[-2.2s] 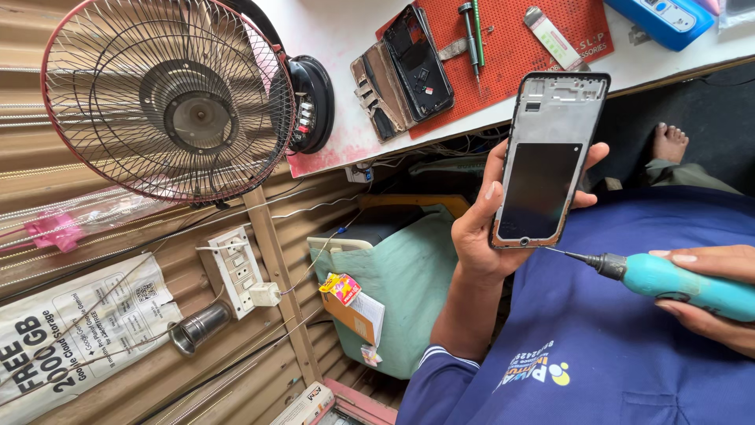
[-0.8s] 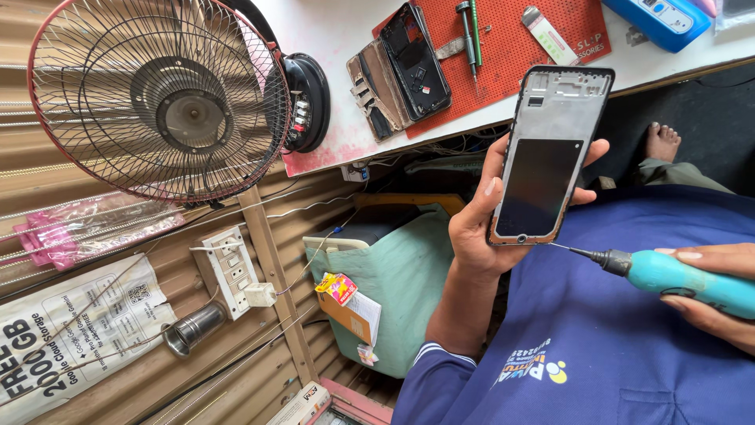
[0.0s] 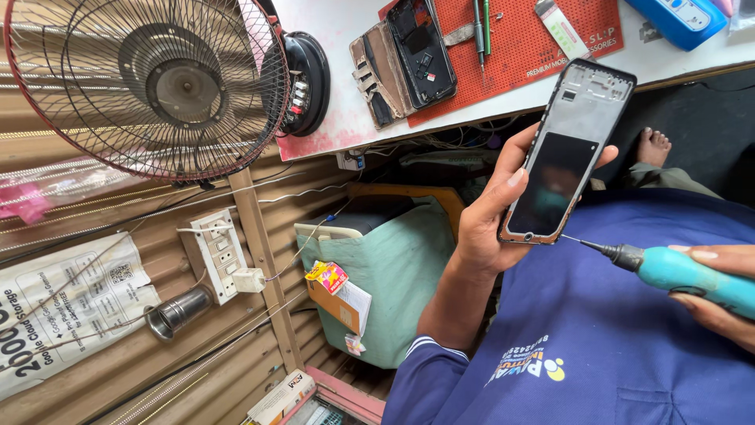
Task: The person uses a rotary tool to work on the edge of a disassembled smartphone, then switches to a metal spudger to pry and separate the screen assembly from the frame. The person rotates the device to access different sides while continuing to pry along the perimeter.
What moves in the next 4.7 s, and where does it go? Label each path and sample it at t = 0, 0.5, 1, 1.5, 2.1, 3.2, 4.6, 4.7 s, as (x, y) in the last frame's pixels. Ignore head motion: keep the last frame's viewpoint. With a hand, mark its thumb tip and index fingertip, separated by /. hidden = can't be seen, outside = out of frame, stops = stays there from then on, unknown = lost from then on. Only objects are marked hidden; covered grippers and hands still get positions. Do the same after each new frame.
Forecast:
disassembled smartphone frame: (566, 152) (571, 156) (579, 156) (580, 154) (582, 157) (588, 163) (583, 174) (581, 174)
teal needle-tip applicator: (682, 275) (701, 262) (718, 247) (718, 240) (740, 215) outside outside outside
left hand: (518, 168)/(551, 132) (522, 171)/(555, 139) (530, 172)/(564, 135) (532, 173)/(563, 138) (534, 176)/(566, 134) (534, 179)/(573, 141) (533, 193)/(575, 146) (528, 192)/(571, 144)
right hand: (692, 275)/(670, 280) (701, 255)/(676, 271) (702, 236)/(673, 275) (713, 239)/(689, 262) (737, 239)/(740, 220) (751, 217)/(745, 208) outside outside

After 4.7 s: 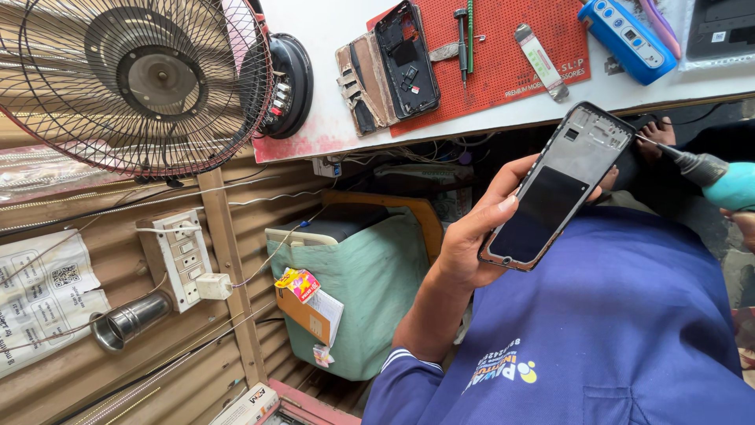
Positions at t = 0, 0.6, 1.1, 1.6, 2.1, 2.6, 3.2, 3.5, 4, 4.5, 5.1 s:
disassembled smartphone frame: (558, 185) (480, 225) (487, 235) (495, 251) (512, 265) (523, 260) (562, 264) (568, 268) (531, 222) (509, 203) (531, 228)
teal needle-tip applicator: (728, 183) (604, 96) (555, 11) (582, 11) stops
left hand: (510, 199)/(549, 158) (447, 242)/(471, 189) (479, 231)/(451, 176) (480, 216)/(457, 190) (499, 212)/(503, 194) (509, 208)/(516, 190) (540, 193)/(551, 189) (549, 199)/(557, 191) (520, 156)/(527, 148) (512, 148)/(516, 136) (552, 152)/(539, 153)
right hand: (704, 217)/(720, 196) (603, 113)/(656, 65) (558, 40)/outside (507, 138)/(509, 116) outside outside (715, 154)/(713, 131) (625, 116)/(631, 86) (608, 157)/(608, 133) (597, 159)/(599, 135) (636, 220)/(640, 205)

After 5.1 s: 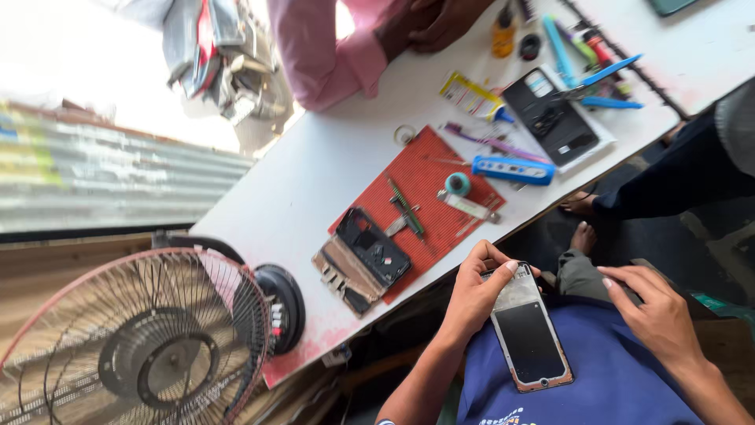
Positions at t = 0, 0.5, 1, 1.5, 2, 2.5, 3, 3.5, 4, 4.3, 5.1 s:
disassembled smartphone frame: (526, 327) (497, 390) (430, 364) (512, 352) outside outside outside outside outside stops
left hand: (513, 262)/(504, 265) (459, 335)/(469, 323) (410, 343)/(417, 334) (479, 290)/(483, 274) outside outside outside outside stops
right hand: (607, 284)/(603, 270) (620, 310)/(610, 296) outside outside outside outside outside outside outside outside outside

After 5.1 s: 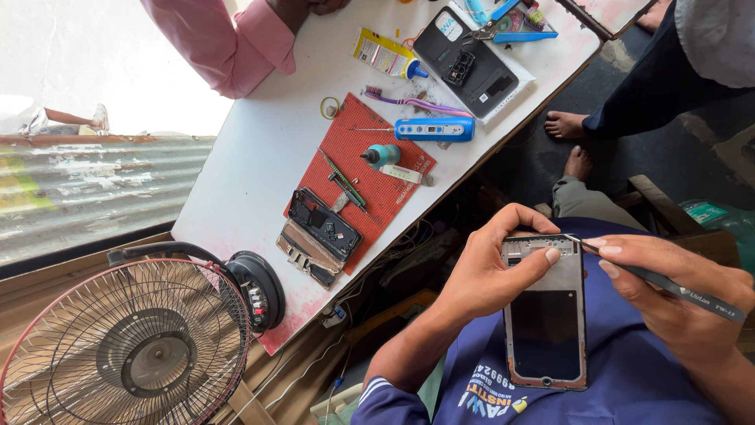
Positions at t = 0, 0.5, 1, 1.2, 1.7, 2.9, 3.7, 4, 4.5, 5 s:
disassembled smartphone frame: (544, 312) (547, 313) (547, 314) (547, 313) (554, 313) (557, 315) (563, 316) (565, 316) (569, 319) (573, 321)
black metal tweezers: (652, 277) (647, 284) (665, 294) (671, 287) (682, 288) (669, 280) (656, 289) (648, 289) (642, 276) (633, 291)
left hand: (556, 253)/(550, 232) (560, 255)/(554, 234) (560, 259)/(556, 237) (562, 256)/(555, 240) (566, 258)/(567, 234) (571, 262)/(576, 225) (576, 264)/(583, 240) (576, 268)/(585, 243) (583, 276)/(605, 243) (477, 206)/(607, 219)
right hand: (612, 266)/(615, 244) (605, 269)/(609, 249) (612, 271)/(624, 252) (620, 265)/(632, 243) (627, 265)/(641, 249) (612, 261)/(627, 248) (611, 267)/(630, 249) (600, 269)/(614, 251) (586, 264)/(596, 248) (576, 278)/(583, 268)

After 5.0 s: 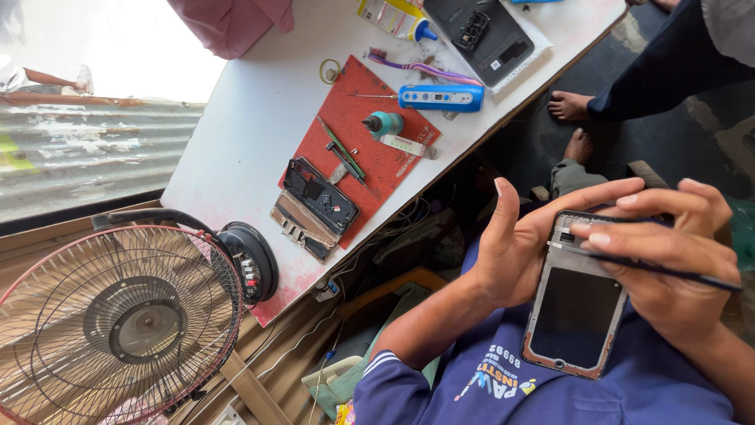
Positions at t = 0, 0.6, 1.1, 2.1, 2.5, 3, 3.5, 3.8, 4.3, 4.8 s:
disassembled smartphone frame: (583, 295) (574, 289) (579, 294) (565, 269) (570, 264) (574, 267) stops
black metal tweezers: (646, 266) (624, 280) (625, 262) (607, 336) (606, 341) (605, 344) (613, 349) (617, 350) (607, 346) (603, 336)
left hand: (489, 176)/(622, 192) (491, 168)/(616, 182) (542, 202)/(609, 207) (517, 188)/(589, 195) (532, 172)/(606, 182) (551, 178)/(620, 195) (555, 180)/(627, 199) (554, 180)/(625, 198) (551, 180)/(620, 197) (545, 181)/(613, 194)
right hand: (587, 252)/(595, 241) (575, 267)/(571, 251) (585, 264)/(570, 239) (576, 337)/(547, 310) (577, 351)/(547, 330) (576, 356)/(544, 337) (592, 364)/(562, 345) (598, 365)/(568, 345) (582, 360)/(549, 340) (575, 349)/(545, 325)

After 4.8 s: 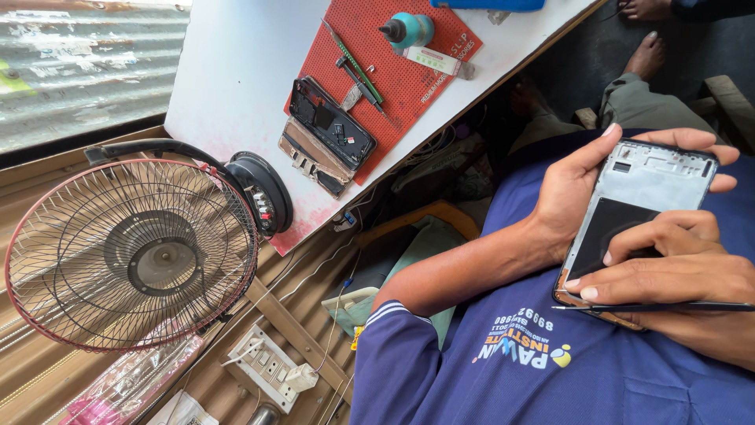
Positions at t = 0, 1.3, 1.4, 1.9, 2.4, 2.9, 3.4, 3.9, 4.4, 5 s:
disassembled smartphone frame: (635, 230) (619, 193) (616, 190) (619, 188) (630, 189) (638, 193) (635, 195) (668, 228) (670, 221) (657, 210)
black metal tweezers: (655, 307) (667, 286) (670, 288) (683, 295) (678, 300) (680, 291) (679, 297) (738, 187) (749, 214) outside
left hand: (621, 119)/(709, 139) (556, 119)/(633, 118) (545, 121)/(618, 116) (546, 114)/(625, 112) (561, 105)/(642, 110) (564, 109)/(651, 111) (575, 104)/(673, 106) (561, 81)/(744, 79) (568, 124)/(700, 100) (578, 109)/(680, 64)
right hand: (616, 317)/(585, 289) (629, 288)/(610, 265) (628, 292)/(612, 267) (631, 294)/(617, 271) (634, 309)/(614, 288) (633, 287)/(624, 261) (626, 294)/(612, 270) (666, 176)/(672, 154) (686, 181)/(715, 155) outside

